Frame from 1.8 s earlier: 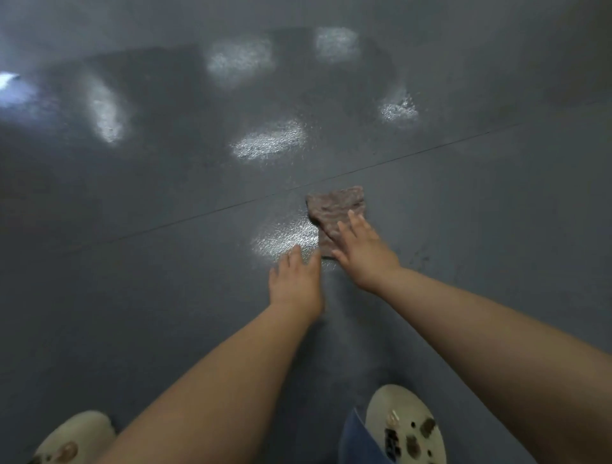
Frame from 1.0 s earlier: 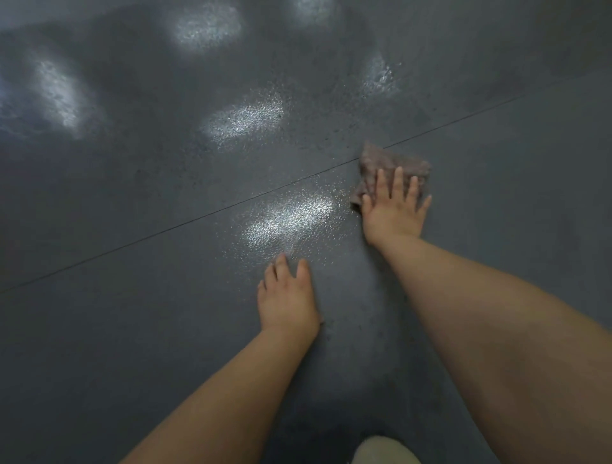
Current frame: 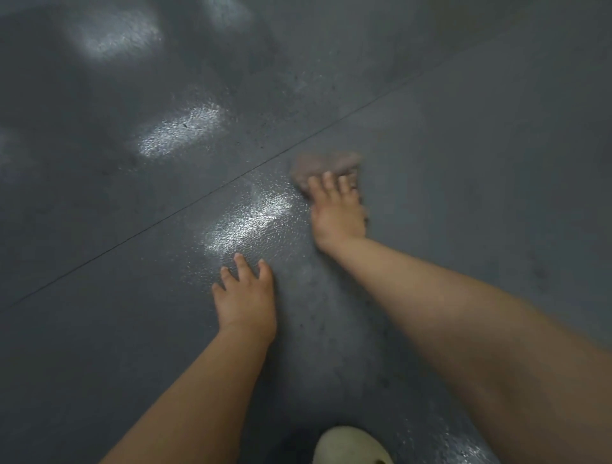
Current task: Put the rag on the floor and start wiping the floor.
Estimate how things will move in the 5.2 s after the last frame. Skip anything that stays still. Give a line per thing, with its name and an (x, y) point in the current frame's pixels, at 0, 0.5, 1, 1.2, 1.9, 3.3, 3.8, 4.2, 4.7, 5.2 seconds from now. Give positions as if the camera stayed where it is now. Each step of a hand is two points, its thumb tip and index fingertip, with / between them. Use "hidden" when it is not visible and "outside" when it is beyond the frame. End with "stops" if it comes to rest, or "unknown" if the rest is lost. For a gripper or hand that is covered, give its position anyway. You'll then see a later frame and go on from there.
brownish-pink rag: (328, 181) (424, 192) (303, 288) (302, 306) (334, 325) (461, 258) (332, 286) (245, 328) (257, 229) (159, 411)
left hand: (267, 313)/(259, 254) (274, 324)/(259, 256) (270, 319)/(259, 255) (274, 343)/(259, 269) (290, 357)/(275, 287) (338, 356)/(349, 299) (254, 376)/(248, 318) (199, 397)/(181, 333) (154, 439)/(123, 360) (132, 462)/(69, 395)
right hand: (315, 199)/(314, 170) (411, 209)/(424, 186) (310, 339)/(297, 304) (329, 342)/(308, 315) (366, 374)/(337, 340) (451, 285)/(459, 254) (348, 318)/(344, 293) (263, 360)/(233, 339) (281, 256)/(260, 220) (182, 444)/(180, 436)

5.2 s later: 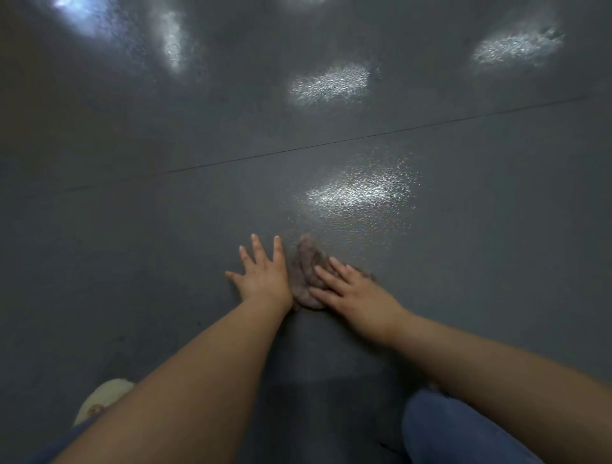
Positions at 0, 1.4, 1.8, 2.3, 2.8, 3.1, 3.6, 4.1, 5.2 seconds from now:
brownish-pink rag: (322, 276) (252, 288) (300, 198) (181, 292) (181, 265) (145, 298) (159, 248) (206, 237) (100, 302)
left hand: (294, 299)/(273, 233) (195, 265)/(218, 244) (183, 310)/(188, 251) (162, 316)/(147, 255) (122, 349)/(125, 286) (141, 320)/(136, 295) (118, 250)/(114, 246) (227, 269)/(228, 229) (128, 331)/(126, 292)
right hand: (337, 306)/(326, 303) (264, 310)/(246, 296) (312, 223)/(301, 187) (185, 312)/(179, 302) (173, 290)/(173, 258) (131, 318)/(145, 287) (189, 266)/(189, 225) (221, 281)/(238, 243) (153, 327)/(160, 281)

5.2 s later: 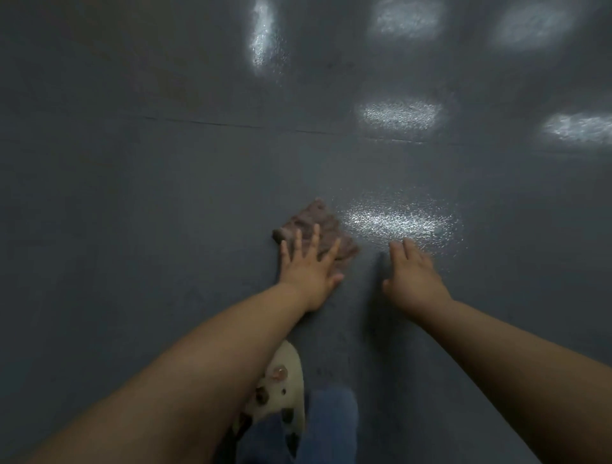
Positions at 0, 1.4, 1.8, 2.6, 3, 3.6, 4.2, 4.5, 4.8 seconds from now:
brownish-pink rag: (316, 239) (245, 231) (257, 247) (276, 269) (294, 249) (349, 232) (220, 214) (272, 262) (165, 219)
left hand: (341, 274)/(339, 238) (260, 246)/(271, 244) (229, 219)/(249, 209) (250, 299)/(263, 284) (268, 245)/(274, 219) (354, 260)/(355, 244) (248, 226)/(234, 197) (278, 293)/(291, 274) (189, 226)/(174, 199)
right hand: (385, 276)/(392, 235) (313, 268)/(312, 243) (261, 253)/(262, 237) (284, 312)/(280, 284) (335, 242)/(342, 212) (386, 236)/(391, 218) (312, 236)/(324, 212) (284, 231)/(296, 207) (256, 236)/(267, 209)

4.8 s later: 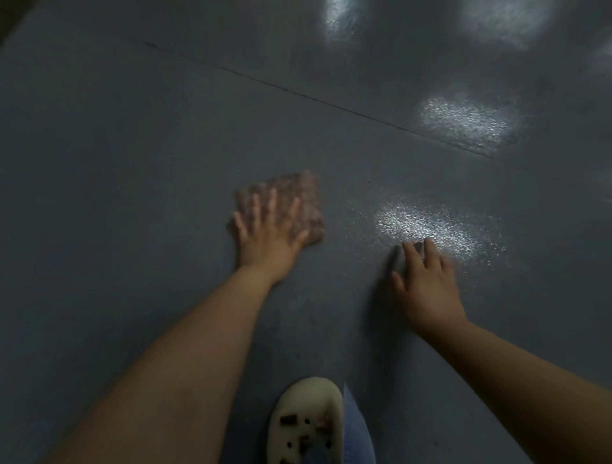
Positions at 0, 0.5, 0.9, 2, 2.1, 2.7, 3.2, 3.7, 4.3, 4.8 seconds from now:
brownish-pink rag: (280, 213) (284, 276) (169, 281) (240, 291) (251, 296) (310, 313) (229, 322) (374, 353) (445, 341) (419, 353)
left hand: (304, 228)/(294, 193) (316, 296)/(304, 259) (201, 279)/(171, 262) (270, 306)/(243, 277) (282, 311)/(255, 282) (332, 339)/(314, 296) (267, 327)/(239, 299) (372, 367)/(393, 334) (366, 370)/(394, 321) (379, 346)/(389, 318)
right hand: (393, 267)/(406, 236) (371, 300)/(381, 268) (378, 325)/(386, 290) (408, 349)/(412, 306) (411, 349)/(413, 305) (435, 386)/(440, 340) (410, 399)/(411, 363) (386, 376)/(397, 330) (413, 370)/(423, 317) (394, 389)/(394, 344)

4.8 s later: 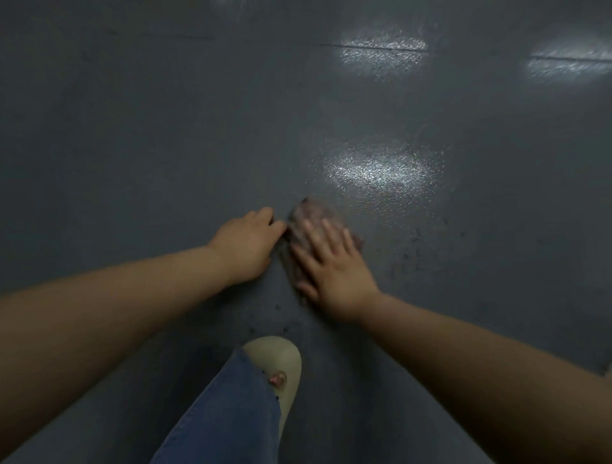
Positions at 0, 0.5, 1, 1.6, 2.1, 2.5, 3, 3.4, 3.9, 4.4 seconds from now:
brownish-pink rag: (318, 247) (448, 192) (380, 298) (454, 274) (583, 231) (520, 313) outside (553, 314) outside (568, 307)
left hand: (274, 250)/(279, 224) (309, 263)/(327, 235) (355, 271)/(367, 230) (453, 284)/(442, 227) (492, 328)/(486, 252) (491, 333)/(483, 254) (487, 333)/(478, 255) (486, 333)/(478, 256) (488, 334)/(476, 255) (484, 327)/(477, 255)
right hand: (302, 283)/(299, 248) (420, 206)/(437, 170) (389, 338)/(373, 309) (432, 317)/(425, 287) (543, 242)/(560, 208) (523, 357)/(501, 323) outside (561, 362)/(531, 332) outside (571, 352)/(542, 322)

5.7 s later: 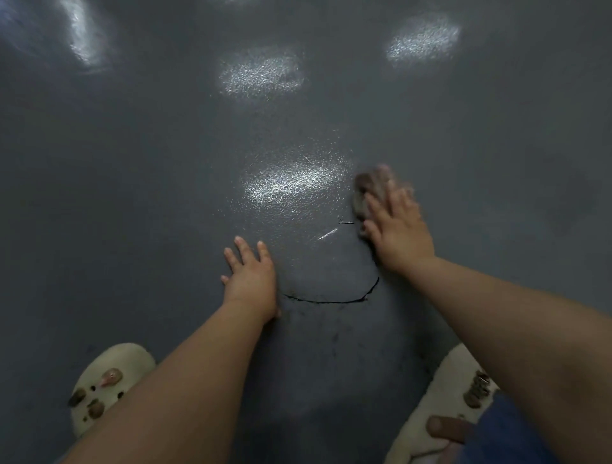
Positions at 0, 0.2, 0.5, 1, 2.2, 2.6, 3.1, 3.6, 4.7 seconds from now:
brownish-pink rag: (382, 203) (402, 210) (316, 245) (406, 215) (481, 230) (462, 219) (444, 242) (508, 289) (416, 285)
left hand: (279, 311)/(257, 239) (279, 312)/(257, 239) (276, 306)/(256, 237) (279, 310)/(256, 238) (357, 318)/(365, 261) (364, 329)/(365, 263) (362, 324)/(367, 262) (368, 333)/(368, 264) (362, 319)/(352, 259)
right hand: (366, 219)/(369, 195) (372, 214)/(386, 190) (314, 279)/(309, 265) (378, 223)/(385, 203) (447, 235)/(466, 210) (438, 236)/(444, 209) (412, 253)/(424, 227) (479, 270)/(511, 267) (380, 290)/(394, 263)

